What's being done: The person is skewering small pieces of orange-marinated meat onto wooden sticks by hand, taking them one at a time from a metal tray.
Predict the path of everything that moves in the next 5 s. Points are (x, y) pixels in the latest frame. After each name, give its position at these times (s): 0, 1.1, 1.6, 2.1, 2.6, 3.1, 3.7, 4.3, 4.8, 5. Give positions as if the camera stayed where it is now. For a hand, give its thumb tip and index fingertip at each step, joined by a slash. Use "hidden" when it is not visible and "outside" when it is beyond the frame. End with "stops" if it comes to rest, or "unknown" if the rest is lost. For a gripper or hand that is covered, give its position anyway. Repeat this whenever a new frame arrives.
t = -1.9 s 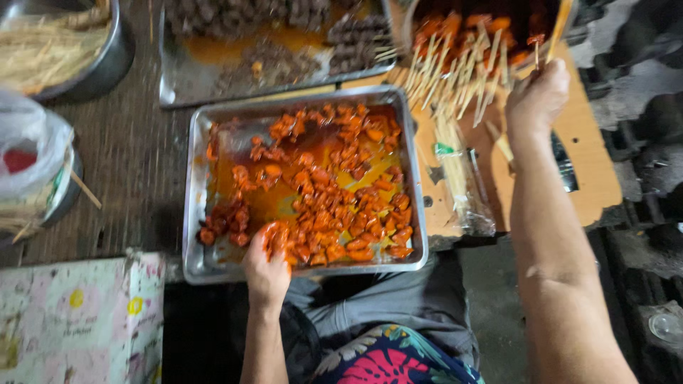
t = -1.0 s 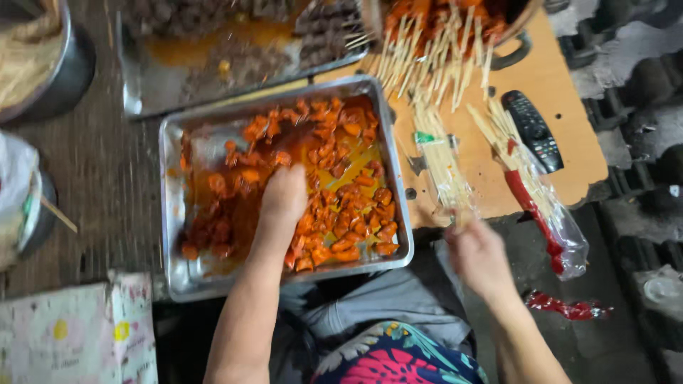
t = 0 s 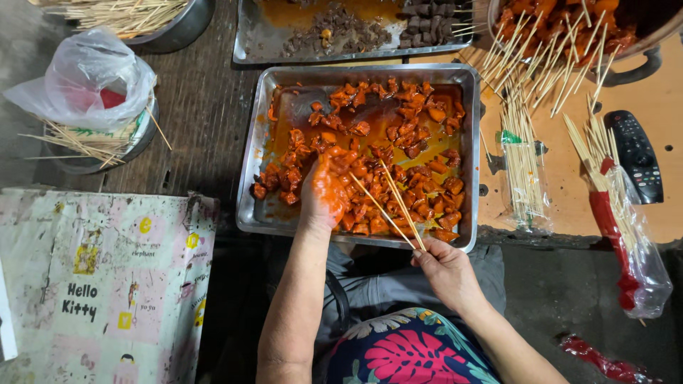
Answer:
bunch of thin wooden skewers: (402, 205) (467, 204) (445, 200) (400, 200) (393, 203) (377, 207) (442, 177) (436, 167) (404, 192) (398, 204)
single wooden skewer: (382, 210) (443, 203) (422, 202) (380, 206) (372, 212) (362, 222) (416, 180) (410, 171) (378, 201) (372, 211)
small red-orange meat piece: hidden hidden hidden hidden hidden (321, 184) (427, 204) (421, 193) (395, 221) (390, 233)
left hand: (326, 158)/(337, 148) (351, 157)/(355, 146) (347, 163)/(348, 157) (328, 163)/(327, 150) (323, 170)/(323, 158) (330, 187)/(329, 177) (364, 140)/(364, 119) (349, 122)/(352, 119) (327, 150)/(326, 137) (324, 159)/(326, 148)
right hand: (417, 254)/(408, 247) (467, 253)/(458, 250) (448, 250)/(441, 255) (417, 244)/(412, 243) (407, 247)/(400, 242) (395, 257)/(390, 265) (439, 224)/(434, 226) (438, 218)/(431, 219) (417, 249)/(414, 261) (411, 252)/(405, 257)

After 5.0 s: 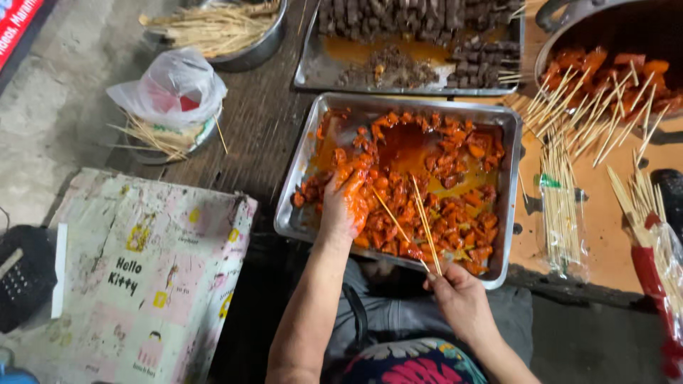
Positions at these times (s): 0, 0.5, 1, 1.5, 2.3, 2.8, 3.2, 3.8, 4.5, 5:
bunch of thin wooden skewers: (426, 225) (410, 225) (432, 222) (551, 222) (499, 213) (450, 229) (445, 232) (436, 228) (513, 217) (513, 223)
single wooden skewer: (399, 228) (386, 233) (412, 227) (520, 212) (470, 210) (425, 231) (421, 236) (421, 246) (483, 217) (484, 223)
small red-orange meat piece: (414, 252) (399, 251) (420, 248) (525, 242) (480, 239) (441, 254) (437, 258) (430, 257) (495, 248) (496, 250)
left hand: (360, 172)/(363, 162) (358, 187)/(359, 180) (413, 219)/(415, 211) (486, 157)/(495, 155) (405, 171)/(410, 159) (390, 175)/(393, 166) (395, 186)/(398, 174) (403, 209)/(404, 200) (400, 238)/(407, 223) (393, 192)/(403, 183)
right hand: (432, 274)/(426, 278) (415, 276)/(409, 277) (432, 270)/(426, 273) (535, 265)/(527, 265) (490, 262)/(482, 268) (460, 279)/(451, 274) (457, 284)/(448, 281) (443, 280)/(435, 276) (508, 272)/(501, 269) (510, 278)/(502, 276)

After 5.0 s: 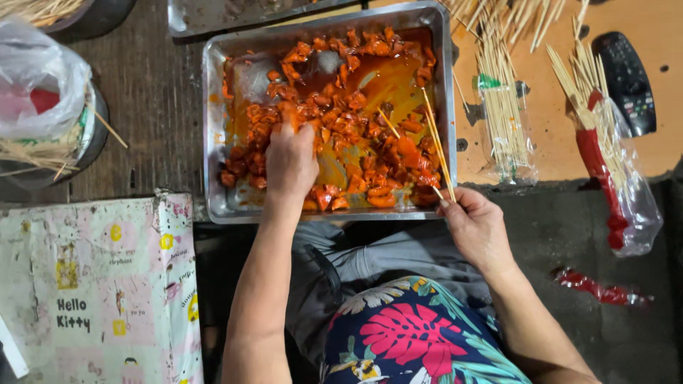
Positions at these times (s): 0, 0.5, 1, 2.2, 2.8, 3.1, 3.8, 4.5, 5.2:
bunch of thin wooden skewers: (438, 144) (438, 146) (396, 164) (367, 178) (356, 181) (348, 185) (354, 173) (347, 183) (347, 187)
single wooden skewer: (410, 153) (409, 153) (369, 176) (343, 191) (338, 195) (332, 196) (331, 184) (326, 194) (328, 200)
small red-orange meat piece: (428, 178) (427, 181) (392, 197) (361, 209) (353, 213) (346, 214) (347, 203) (345, 212) (349, 216)
left hand: (307, 149)/(314, 134) (347, 171)/(347, 167) (312, 138)/(312, 126) (296, 144)/(298, 132) (297, 146)/(301, 133) (295, 148)/(300, 133) (274, 156)/(298, 141) (273, 141)/(277, 136) (263, 153)/(266, 140)
right hand: (445, 202)/(438, 203) (445, 204)/(437, 202) (414, 217)/(408, 218) (379, 227)/(372, 226) (369, 229)/(363, 231) (361, 231)/(357, 233) (366, 219)/(360, 218) (365, 229)/(358, 230) (372, 233)/(364, 233)

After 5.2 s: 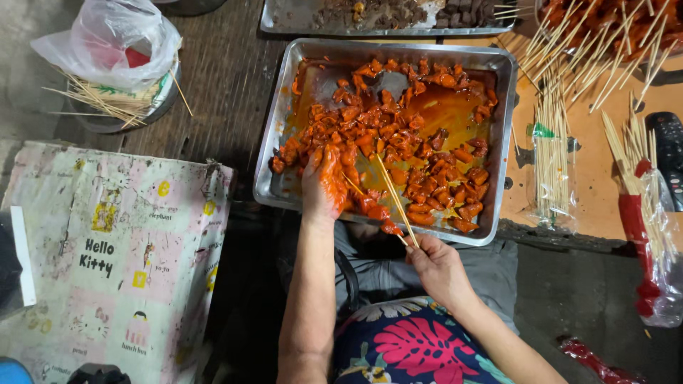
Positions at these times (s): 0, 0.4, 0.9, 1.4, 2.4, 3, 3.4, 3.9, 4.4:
bunch of thin wooden skewers: (396, 201) (392, 200) (387, 195) (393, 193) (382, 184) (387, 185) (383, 194) outside hidden
single wooden skewer: (375, 209) (371, 209) (370, 207) (371, 202) (371, 194) (367, 193) (365, 202) outside hidden
left hand: (329, 150)/(334, 140) (333, 154)/(338, 149) (346, 162)/(354, 157) (334, 163)/(344, 150) (368, 177)/(368, 171) (328, 162)/(350, 156) (340, 158)/(350, 164) (360, 175)/(359, 165) (361, 163)/(358, 153)
right hand: (410, 249)/(402, 248) (404, 249)/(398, 248) (393, 245)/(387, 244) (397, 241)/(392, 240) (386, 232)/(381, 231) (394, 236)/(390, 237) (392, 243)/(386, 246) (676, 137)/(660, 147) outside

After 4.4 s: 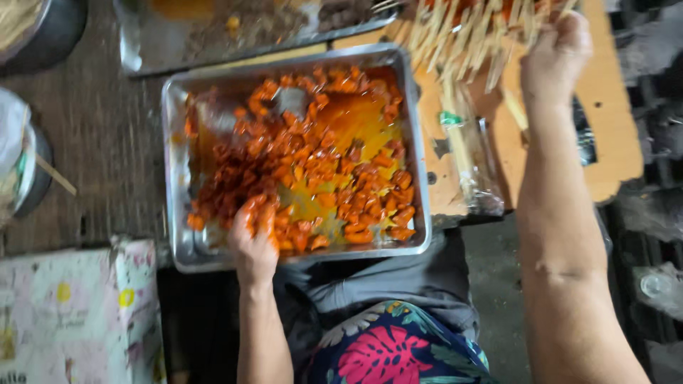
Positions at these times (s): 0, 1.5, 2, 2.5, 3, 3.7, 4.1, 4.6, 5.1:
bunch of thin wooden skewers: hidden (399, 200) (387, 210) (356, 222) (339, 220) (437, 192) (408, 202) (345, 225) (340, 226)
bright orange meat chunk: hidden hidden (317, 214) (298, 204) (299, 218) (428, 212) (404, 230) (353, 252) (349, 256)
bright orange meat chunk: hidden hidden hidden hidden hidden hidden (329, 181) (287, 205) (290, 212)
left hand: (267, 211)/(261, 200) (317, 203)/(319, 198) (323, 215)/(320, 209) (290, 193)/(294, 183) (303, 215)/(301, 199) (362, 199)/(366, 192) (337, 187)/(338, 175) (281, 198)/(292, 189) (287, 207)/(292, 199)
right hand: (552, 26)/(549, 13) (425, 254)/(419, 250) (420, 255)/(415, 255) (389, 274)/(389, 275) (367, 268)/(368, 269) (442, 236)/(443, 237) (423, 251)/(425, 256) (376, 269)/(377, 272) (373, 272)/(373, 273)

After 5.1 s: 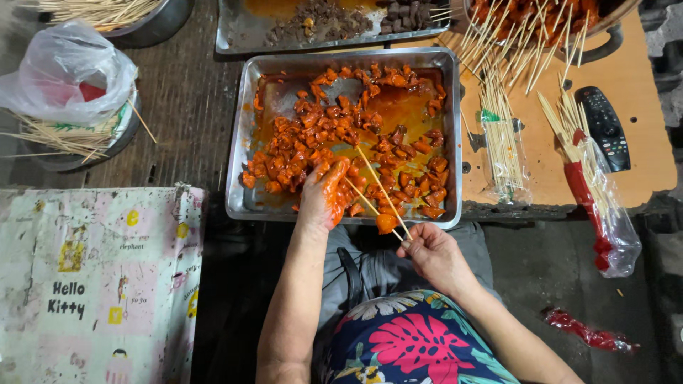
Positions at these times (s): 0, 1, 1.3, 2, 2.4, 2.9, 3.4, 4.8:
bunch of thin wooden skewers: (382, 194) (450, 162) (425, 180) (390, 196) (383, 195) (371, 191) (463, 160) (380, 184)
bright orange meat chunk: (386, 223) (444, 195) (425, 209) (395, 224) (386, 224) (377, 224) (461, 197) (381, 217)
bright orange meat chunk: (340, 173) (436, 180) (415, 197) (386, 212) (378, 213) (413, 199) (452, 183) (374, 204)
left hand: (338, 167)/(344, 162) (388, 184)/(392, 175) (368, 169)/(366, 155) (343, 164)/(345, 156) (350, 169)/(353, 162) (359, 188)/(359, 183) (411, 201)/(417, 188) (347, 167)/(350, 160)
right hand: (407, 240)/(407, 242) (457, 216)/(460, 219) (439, 228)/(441, 230) (413, 242)/(414, 243) (407, 243)/(407, 240) (396, 242)/(395, 241) (479, 218)/(479, 218) (398, 238)/(399, 238)

